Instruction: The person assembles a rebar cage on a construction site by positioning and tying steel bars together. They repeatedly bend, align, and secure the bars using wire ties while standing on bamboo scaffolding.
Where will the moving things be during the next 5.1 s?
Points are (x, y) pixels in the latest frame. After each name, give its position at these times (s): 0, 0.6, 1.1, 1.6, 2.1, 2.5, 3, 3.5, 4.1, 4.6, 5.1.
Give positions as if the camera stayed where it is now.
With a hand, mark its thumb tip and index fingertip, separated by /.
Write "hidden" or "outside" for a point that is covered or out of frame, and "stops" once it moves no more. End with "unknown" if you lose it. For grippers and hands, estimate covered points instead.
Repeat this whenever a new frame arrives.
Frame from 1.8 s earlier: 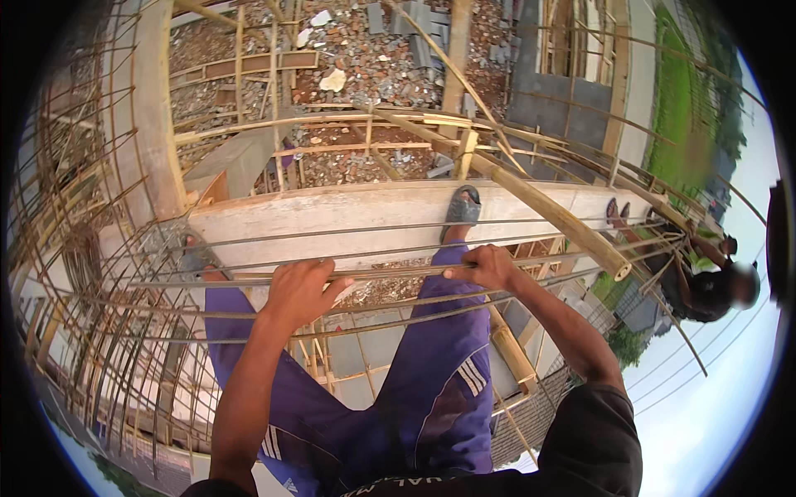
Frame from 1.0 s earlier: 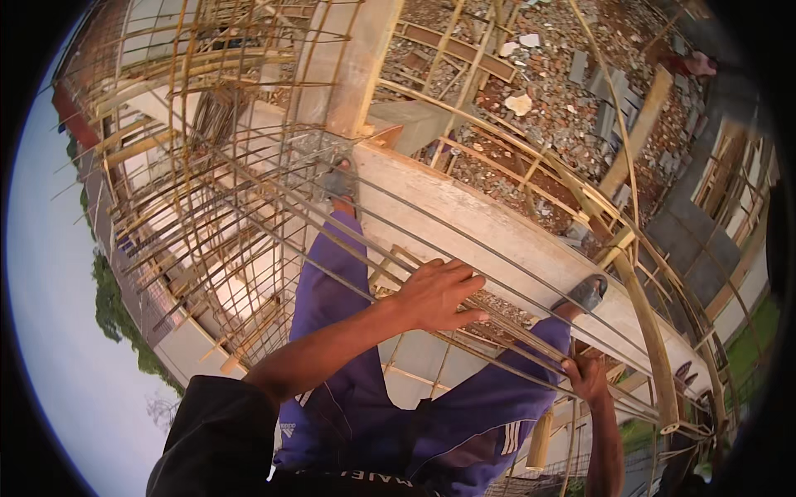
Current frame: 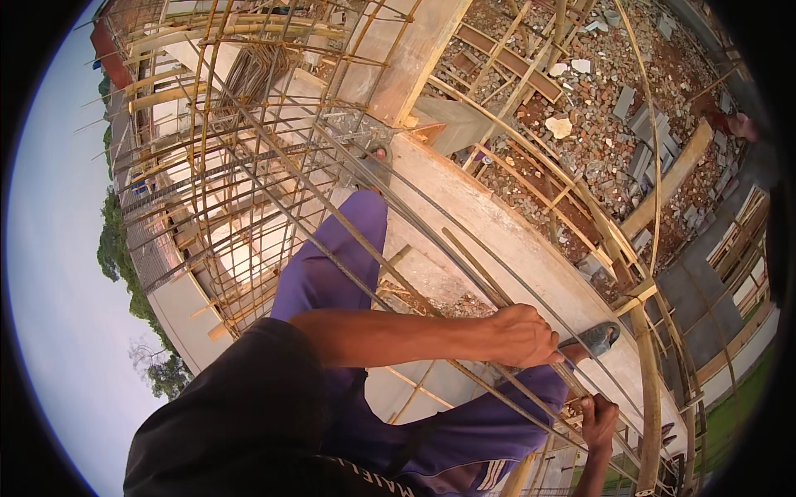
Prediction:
long brownish steel rebar: (547, 352) (501, 290) (478, 291) (450, 272) (503, 270) (503, 270) (503, 270) (510, 260) (527, 289) stops
long grey steel rebar: hidden hidden hidden hidden hidden hidden hidden hidden (450, 259) (503, 315) (509, 347)
left hand: (555, 360)/(534, 340) (424, 251)/(423, 227) (259, 259)/(268, 227) (237, 244)/(249, 211) (271, 259)/(267, 232) (306, 263)/(295, 240) (323, 272)/(307, 249) (338, 236)/(329, 209) (418, 232)/(391, 221) (486, 304)/(451, 285) (492, 332)/(456, 316)
right hand: (583, 398)/(588, 411) (514, 308)/(529, 328) (502, 318)/(517, 337) (457, 273)/(475, 296) (403, 179)/(423, 168) (505, 455)/(512, 445) (448, 221)/(466, 201) (408, 196)/(424, 198) (466, 269)/(481, 286) (511, 332)/(523, 347) (521, 364)/(527, 377)

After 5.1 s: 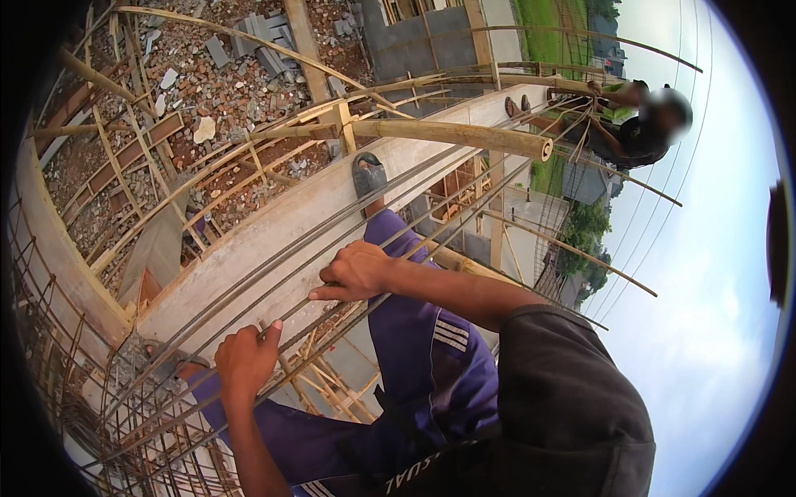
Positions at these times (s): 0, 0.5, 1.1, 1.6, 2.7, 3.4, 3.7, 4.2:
long brownish steel rebar: (305, 239) (276, 259) (287, 243) (341, 206) (326, 214) (322, 218) (279, 231) (292, 205)
long grey steel rebar: (298, 307) (310, 308) (350, 270) (378, 249) (370, 249) (358, 240) (297, 263) (305, 253)
left hand: (275, 324)/(260, 350) (283, 314)/(275, 341) (303, 319)/(300, 337) (341, 287)/(338, 301) (322, 288)/(318, 293) (298, 304)/(298, 306) (237, 331)/(238, 336) (153, 389)/(141, 379)
right hand: (316, 299)/(343, 286) (274, 285)/(274, 257) (260, 281)/(281, 271) (330, 229)/(346, 221) (293, 237)/(310, 232) (282, 248)/(300, 242) (229, 278)/(247, 271) (121, 316)/(135, 320)

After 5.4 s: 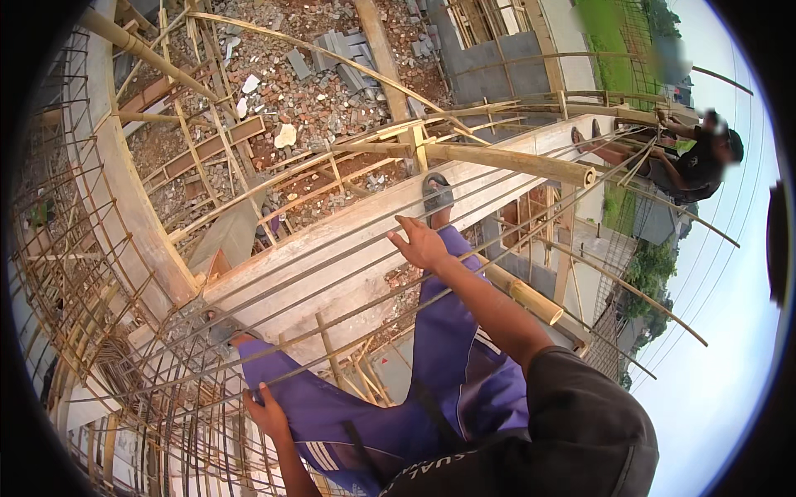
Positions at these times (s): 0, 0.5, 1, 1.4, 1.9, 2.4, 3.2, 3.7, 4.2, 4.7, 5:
left hand: (261, 386)/(246, 389) (268, 378)/(253, 379) (297, 330)/(292, 321) (251, 361)/(247, 351) (271, 362)/(267, 345) unknown
right hand: (391, 234)/(399, 218) (473, 297)/(485, 284) (479, 292)/(474, 284) (533, 289)/(524, 284) (525, 299)/(516, 287) (506, 322)/(501, 318) unknown

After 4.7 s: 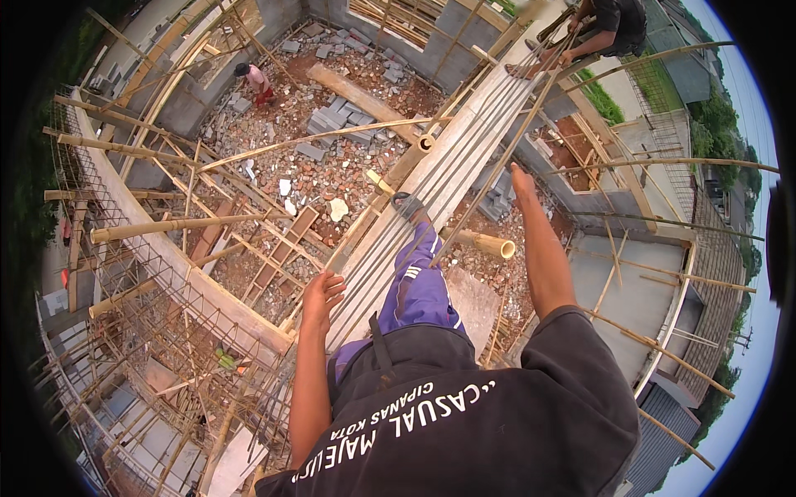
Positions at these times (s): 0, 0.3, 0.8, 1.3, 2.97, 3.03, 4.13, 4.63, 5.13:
ribbed steel rebar: (479, 199) (479, 199) (460, 188) (470, 175) (424, 182) (424, 186) (375, 180) (374, 189) (369, 172)
left hand: (322, 271)/(333, 274) (331, 276)/(340, 280) (345, 285)/(351, 289) (411, 251)/(409, 256) (474, 225)/(471, 234) (469, 228)/(465, 237) (396, 228)/(397, 223) (383, 217)/(392, 219) (398, 203)/(403, 215)
right hand: (509, 168)/(519, 173) (481, 203)/(474, 187) (457, 239)/(458, 227) (462, 244)/(480, 227) (477, 222)/(493, 204) (473, 225)/(489, 207) (423, 226)/(431, 209) (418, 224)/(427, 206) (405, 212)/(409, 193)

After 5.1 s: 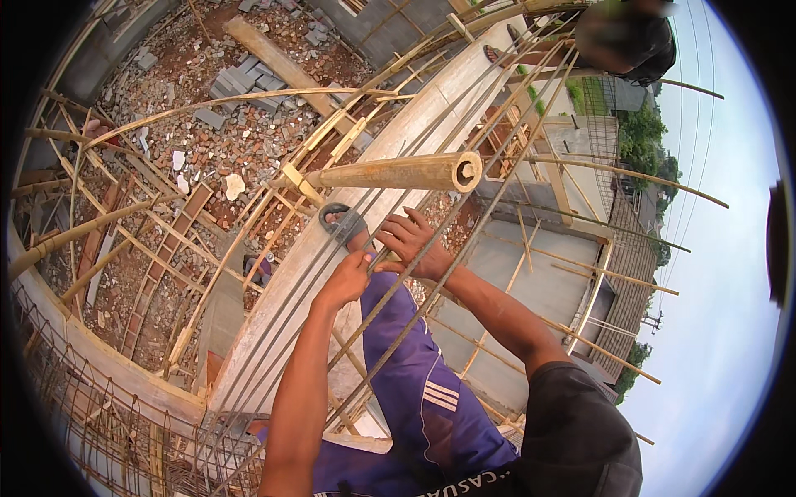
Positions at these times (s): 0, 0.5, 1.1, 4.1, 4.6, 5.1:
ribbed steel rebar: (383, 255) (391, 302) (277, 468) (319, 402) (307, 411) (294, 400)
left hand: (369, 251)/(373, 269) (382, 331)/(366, 341) (268, 491)/(268, 487) unknown
right hand: (380, 267)/(387, 232) (430, 292)/(433, 262) (294, 460)/(299, 447) (300, 411)/(311, 407) (306, 418)/(316, 412) (292, 406)/(302, 400)

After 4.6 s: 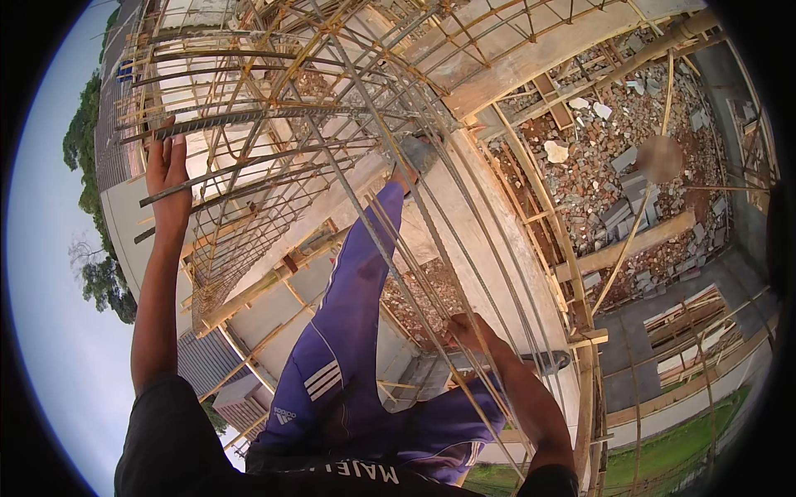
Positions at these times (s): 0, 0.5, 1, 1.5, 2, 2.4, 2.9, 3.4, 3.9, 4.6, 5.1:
ribbed steel rebar: (458, 329) (477, 324) (462, 324) (485, 302) (483, 313) (488, 313) (494, 317) (477, 326) (444, 271) (461, 270) (461, 269)
left hand: (178, 147)/(176, 130) (213, 209)/(216, 213) (217, 186)/(212, 174) (220, 185)/(215, 176) (357, 242)/(363, 236) (416, 201)/(425, 211) (415, 258)/(423, 269) (388, 240)/(393, 254) (356, 156)/(366, 166) (381, 183)/(392, 192) (380, 195)/(389, 208)
right hand: (450, 324)/(451, 336) (470, 316)/(470, 327) (453, 316)/(454, 330) (479, 293)/(477, 301) (479, 303)/(476, 317) (483, 299)/(480, 314) (496, 308)/(488, 314) (471, 313)/(471, 323) (437, 258)/(434, 269) (421, 207)/(424, 204) (429, 213)/(432, 229)

